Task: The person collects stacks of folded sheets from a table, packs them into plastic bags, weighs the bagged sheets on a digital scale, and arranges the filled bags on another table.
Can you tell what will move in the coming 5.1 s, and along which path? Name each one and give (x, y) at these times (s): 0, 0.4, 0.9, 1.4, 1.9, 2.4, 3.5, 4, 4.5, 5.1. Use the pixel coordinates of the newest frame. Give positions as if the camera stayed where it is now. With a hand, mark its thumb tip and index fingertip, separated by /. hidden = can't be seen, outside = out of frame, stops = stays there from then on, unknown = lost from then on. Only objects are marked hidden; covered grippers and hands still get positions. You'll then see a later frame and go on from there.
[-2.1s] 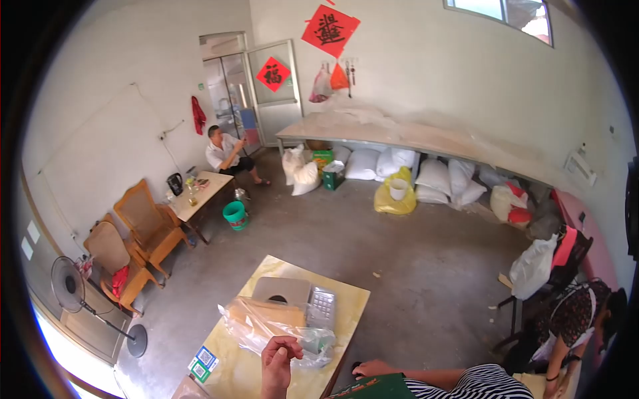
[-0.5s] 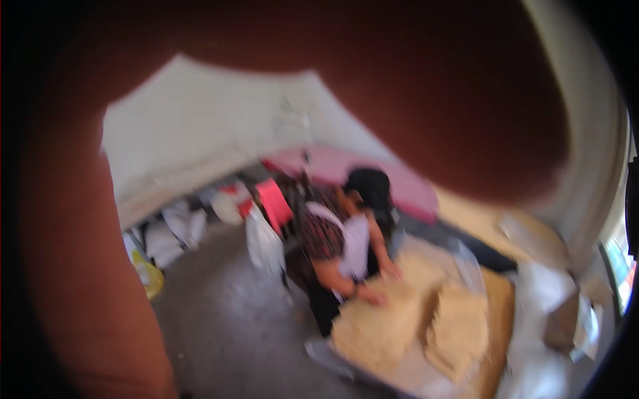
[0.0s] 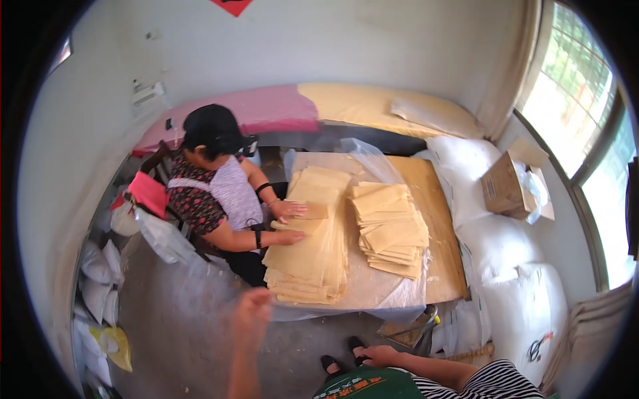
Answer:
stack of folded yellow sheets: (392, 237) (392, 237) (392, 237) (385, 233) (385, 226) (382, 225) (395, 252) (389, 247) (395, 248) (388, 276)
left hand: (271, 309)/(266, 296) (368, 273)/(368, 261) (399, 211)/(396, 206) (385, 196)/(383, 185) (392, 196)/(392, 187) (395, 192)/(386, 185) (390, 214)/(387, 209) (400, 217)/(395, 217) (408, 228)/(402, 214) (398, 256)/(399, 243)
right hand: (365, 363)/(364, 358) (383, 323)/(382, 321) (403, 245)/(403, 247) (401, 228)/(400, 229) (403, 216)/(401, 217) (399, 215)/(397, 221) (425, 240)/(420, 242) (406, 229)/(409, 233) (409, 232)/(410, 236) (410, 256)/(413, 246)

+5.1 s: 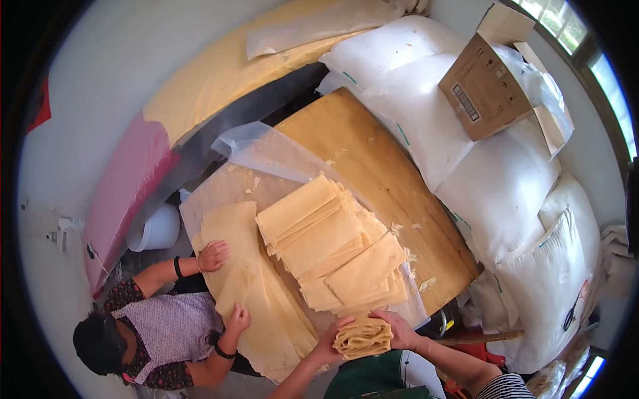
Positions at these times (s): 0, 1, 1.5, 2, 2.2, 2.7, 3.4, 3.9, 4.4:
stack of folded yellow sheets: (362, 337) (357, 346) (352, 341) (359, 334) (359, 334) (358, 333) (353, 342) (356, 343) (354, 357)
left hand: (357, 349)/(351, 320) (341, 347)/(332, 342) (340, 343)/(336, 339) (353, 339)/(340, 341) (353, 340)/(341, 340) (352, 338)/(342, 338) (347, 348)/(342, 341) (354, 348)/(356, 341) (360, 370)/(335, 361)
right hand: (375, 338)/(374, 313) (374, 277)/(356, 272) (369, 339)/(353, 332) (354, 307)/(330, 301) (354, 297)/(332, 295) (349, 306)/(337, 300) (351, 348)/(340, 325) (361, 350)/(347, 327) (375, 360)/(361, 348)

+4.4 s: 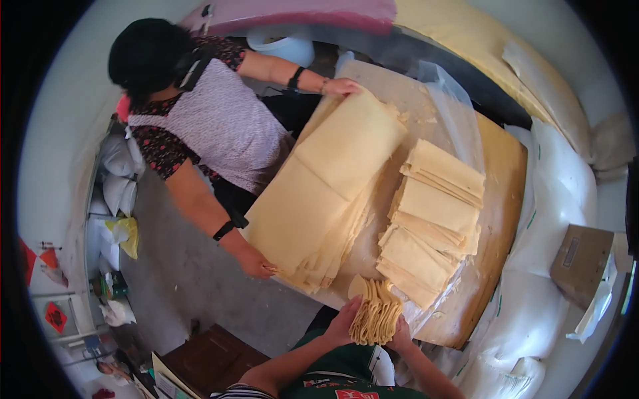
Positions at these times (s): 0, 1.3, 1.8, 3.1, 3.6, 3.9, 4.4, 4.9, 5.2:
stack of folded yellow sheets: (375, 312) outside outside outside outside outside outside outside outside
left hand: (370, 328)/(367, 301) (199, 390)/(198, 366) outside outside outside outside outside stops
right hand: (379, 330)/(385, 310) (187, 397)/(186, 381) outside/(167, 398) outside outside outside outside outside outside

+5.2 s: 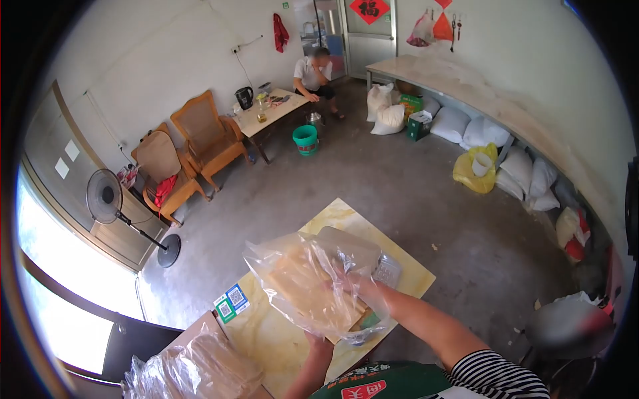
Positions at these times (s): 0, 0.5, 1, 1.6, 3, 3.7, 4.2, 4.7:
clear plastic bag of folded sheets: (315, 287) (321, 279) (338, 266) (389, 294) hidden hidden hidden hidden
stack of folded yellow sheets: (312, 287) (321, 276) (338, 273) (385, 308) hidden hidden hidden hidden
left hand: (304, 310)/(314, 298) (324, 296)/(314, 282) (305, 305)/(311, 297) (378, 260)/(372, 239) outside outside unknown
right hand: (321, 282)/(319, 269) (328, 267)/(332, 253) (392, 285)/(396, 278) (441, 364)/(440, 360) outside outside unknown

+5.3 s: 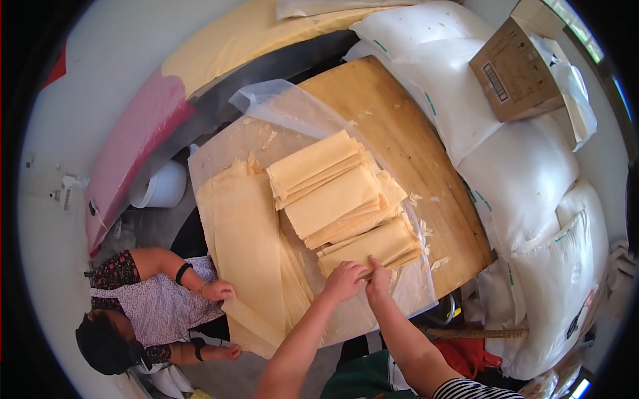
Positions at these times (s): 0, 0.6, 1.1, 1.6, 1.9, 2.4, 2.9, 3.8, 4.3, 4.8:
stack of folded yellow sheets: (369, 249) (377, 293) (377, 295) (387, 290) (387, 289) (376, 299) (369, 321) outside outside outside
left hand: (360, 280)/(364, 265) (377, 303)/(373, 287) (376, 301)/(365, 286) (390, 316)/(376, 305) (387, 326)/(376, 302) (381, 330)/(362, 304) (365, 348)/(356, 328) outside outside outside
right hand: (371, 258)/(379, 253) (390, 280)/(383, 276) (392, 285)/(380, 285) (383, 302)/(399, 282) (383, 299)/(396, 290) (373, 327)/(376, 303) (386, 308)/(370, 302) outside outside outside

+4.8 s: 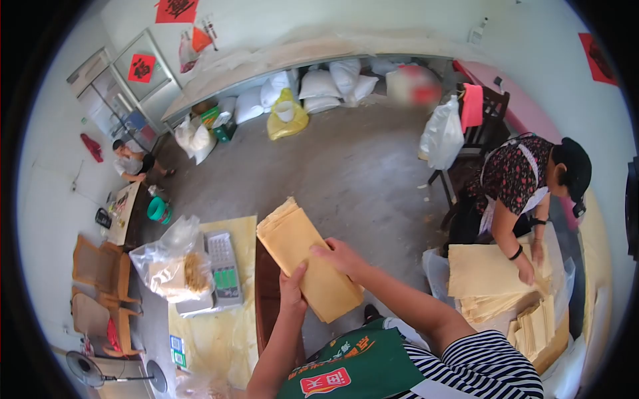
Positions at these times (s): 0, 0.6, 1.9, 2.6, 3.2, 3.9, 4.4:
stack of folded yellow sheets: (309, 260) (358, 252) hidden (355, 263) (350, 265) (369, 254) (360, 250)
left hand: (304, 266)/(299, 254) (349, 247)/(350, 240) unknown
right hand: (314, 250)/(317, 251) (367, 248)/(367, 248) (410, 239)/(406, 245) (399, 246)/(396, 253) (397, 247)/(393, 253) (374, 241)/(372, 240) (362, 254)/(360, 240)

